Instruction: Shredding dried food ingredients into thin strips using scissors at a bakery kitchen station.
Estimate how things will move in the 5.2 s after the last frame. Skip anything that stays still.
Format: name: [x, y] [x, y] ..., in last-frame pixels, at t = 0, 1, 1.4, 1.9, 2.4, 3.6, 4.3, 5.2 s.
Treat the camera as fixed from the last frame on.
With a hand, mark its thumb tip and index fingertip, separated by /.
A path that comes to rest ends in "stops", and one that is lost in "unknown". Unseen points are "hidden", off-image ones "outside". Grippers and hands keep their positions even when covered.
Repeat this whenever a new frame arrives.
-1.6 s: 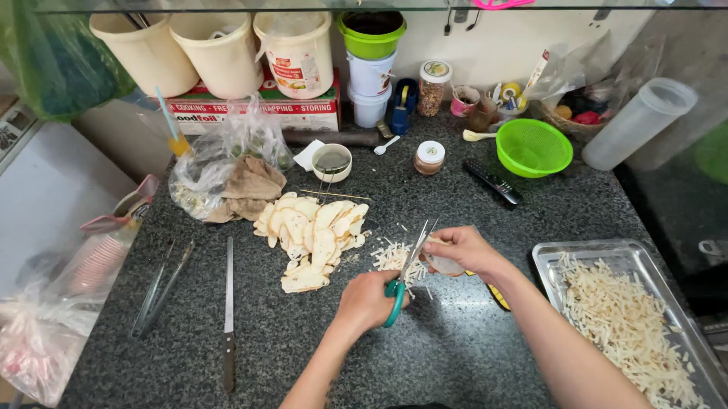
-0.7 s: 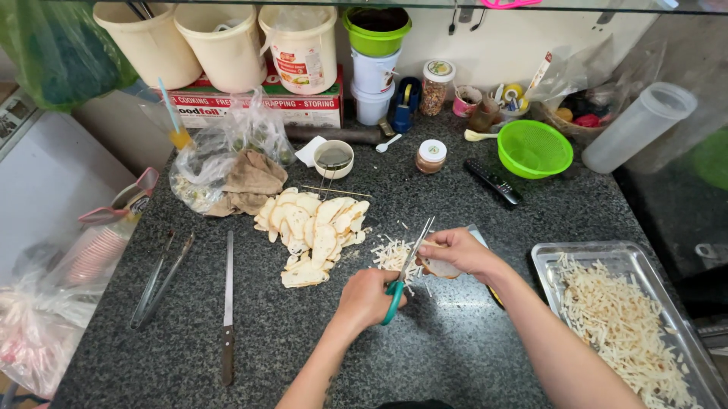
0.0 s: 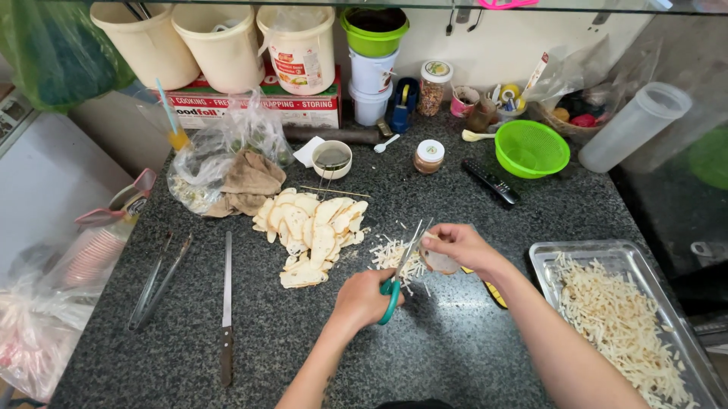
pale dried food slice stack: [438, 258] [437, 262] [439, 247] [440, 256] [439, 260] [445, 254] [443, 253] [447, 237]
right hand: [426, 243]/[429, 242] [418, 251]/[424, 251] [427, 240]/[430, 237] [425, 245]/[428, 242] [424, 249]/[427, 247] [429, 243]/[432, 241] [426, 242]/[428, 241] [436, 230]/[440, 228]

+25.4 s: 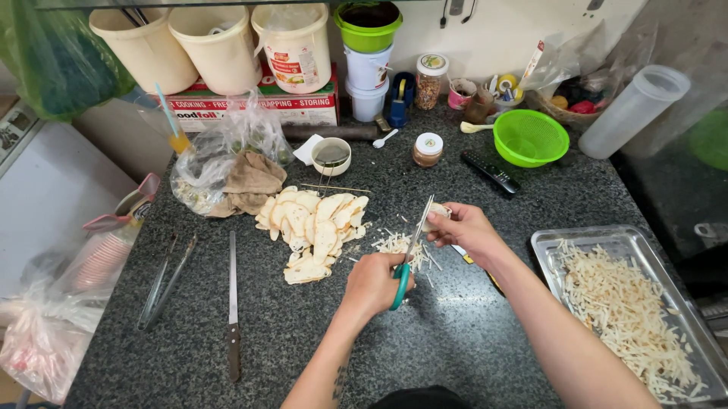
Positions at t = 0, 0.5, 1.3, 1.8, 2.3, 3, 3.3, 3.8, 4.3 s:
teal-handled scissors: [408, 253] [402, 251] [406, 253] [393, 259] [335, 268] [338, 292] [334, 289] [333, 276] [348, 256]
pale dried food slice stack: [436, 216] [438, 211] [433, 214] [425, 223] [392, 198] [335, 231] [355, 209] [387, 197] [376, 204]
left hand: [413, 280]/[412, 267] [409, 280]/[400, 260] [410, 281]/[409, 265] [399, 284]/[395, 274] [340, 276]/[328, 270] [320, 310]/[302, 289] [329, 325]/[316, 298] [351, 293]/[332, 281] [358, 279]/[345, 262]
right hand: [426, 215]/[430, 217] [433, 211]/[436, 214] [424, 216]/[426, 216] [418, 225]/[421, 226] [368, 201]/[373, 199] [335, 236]/[339, 232] [359, 212]/[355, 203] [386, 200]/[387, 196] [373, 208]/[377, 204]

